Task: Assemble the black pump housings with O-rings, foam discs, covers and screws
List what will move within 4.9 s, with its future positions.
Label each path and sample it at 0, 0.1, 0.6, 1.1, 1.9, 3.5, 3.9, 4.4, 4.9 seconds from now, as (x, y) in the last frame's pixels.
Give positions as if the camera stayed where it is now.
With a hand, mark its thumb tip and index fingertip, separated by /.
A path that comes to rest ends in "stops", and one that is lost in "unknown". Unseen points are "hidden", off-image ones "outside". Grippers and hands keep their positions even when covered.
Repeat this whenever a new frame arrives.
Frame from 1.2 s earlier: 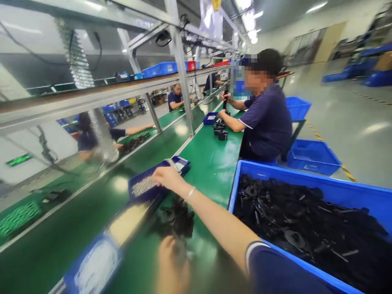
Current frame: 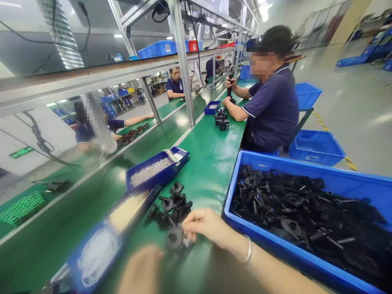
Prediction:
black pump housing with cover: (176, 239) (176, 239) (174, 239) (171, 238) (171, 242) hidden hidden (165, 249) (160, 256)
right hand: (182, 228)/(183, 230) (184, 223)/(182, 225) (181, 226)/(181, 230) (186, 237)/(178, 230) (184, 238)/(172, 233) unknown

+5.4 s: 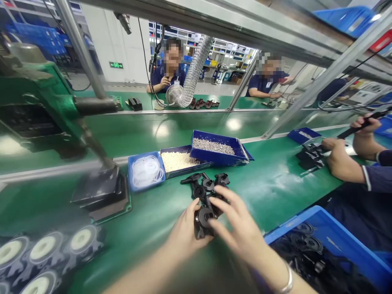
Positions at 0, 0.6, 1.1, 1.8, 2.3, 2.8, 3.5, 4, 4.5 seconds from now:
black pump housing with cover: (204, 220) (208, 216) (208, 219) (209, 218) (206, 215) (211, 211) (206, 214) (203, 214) (202, 213)
left hand: (206, 237)/(197, 201) (206, 236)/(205, 203) (205, 237)/(200, 203) (207, 238)/(201, 210) (209, 236)/(205, 211) (202, 233)/(213, 221) (202, 231)/(203, 209) stops
right hand: (216, 217)/(212, 198) (214, 149)/(219, 152) (222, 141)/(221, 144) (209, 210)/(202, 205) (214, 206)/(203, 193) (216, 151)/(218, 151) (222, 190)/(220, 190) (212, 230)/(205, 229) (214, 237)/(205, 228)

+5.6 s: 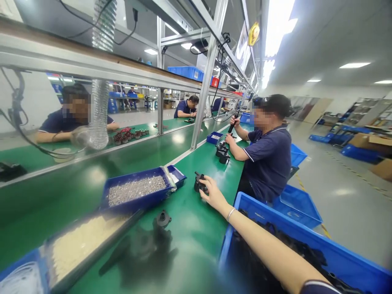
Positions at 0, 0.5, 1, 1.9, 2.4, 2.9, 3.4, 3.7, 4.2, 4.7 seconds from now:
black pump housing with cover: (201, 185) (208, 150) stops
thin white shaft pin: hidden hidden hidden hidden (176, 157) outside outside outside outside outside
right hand: (202, 189)/(200, 180) (205, 162)/(208, 157) (191, 186)/(190, 184) (159, 172)/(163, 173) (175, 151)/(176, 153) outside outside outside outside outside

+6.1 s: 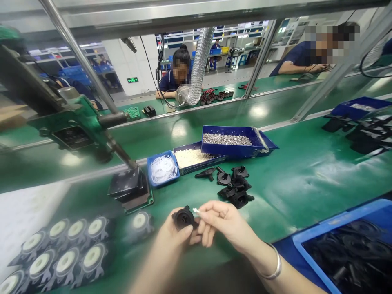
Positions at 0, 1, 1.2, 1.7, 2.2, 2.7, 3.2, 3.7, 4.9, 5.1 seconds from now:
black pump housing with cream disc: (140, 222) (140, 222) (140, 222) (140, 222) (141, 223) (168, 225) (169, 228) (164, 232) (188, 219) (206, 207)
black pump cover with spout: (184, 219) (181, 219) (180, 218) (185, 224) (190, 220) (173, 205) (168, 215) (171, 220) (187, 211) (205, 201)
thin white shaft pin: (198, 213) (187, 223) (187, 222) (185, 241) (184, 234) hidden hidden hidden hidden hidden
small cream washer: (195, 211) (184, 221) (184, 220) hidden hidden hidden hidden hidden hidden hidden
left hand: (194, 224)/(188, 212) (189, 226)/(183, 210) (187, 225)/(184, 209) (183, 232)/(193, 218) (145, 234)/(143, 204) (174, 238)/(162, 207) (175, 241)/(163, 208) (176, 242)/(169, 217) (192, 225)/(187, 207) (209, 214)/(205, 198)
right hand: (202, 213)/(199, 217) (194, 230)/(193, 235) (194, 231)/(194, 238) (190, 234)/(182, 211) (192, 215)/(183, 215) (167, 199)/(172, 201) (157, 220)/(159, 216) (164, 226)/(173, 222) (218, 139)/(219, 143) (229, 138)/(236, 139)

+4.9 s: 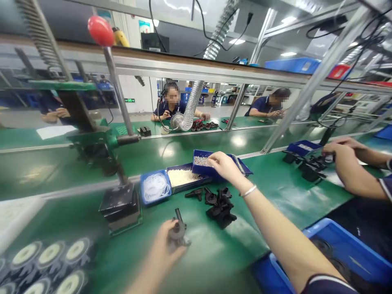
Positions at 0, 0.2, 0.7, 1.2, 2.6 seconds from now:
black pump housing with cream disc: (179, 238) (196, 225) (200, 222) (207, 212) (207, 212)
black pump cover with spout: (178, 230) (195, 219) (199, 218) (203, 211) (203, 211)
left hand: (182, 245)/(177, 226) (198, 233)/(194, 216) (198, 228)/(199, 212) (200, 198)/(196, 192) (214, 243)/(215, 247)
right hand: (207, 163)/(207, 166) (215, 162)/(220, 164) (215, 162)/(217, 163) (209, 183)/(206, 184) (211, 163)/(212, 163)

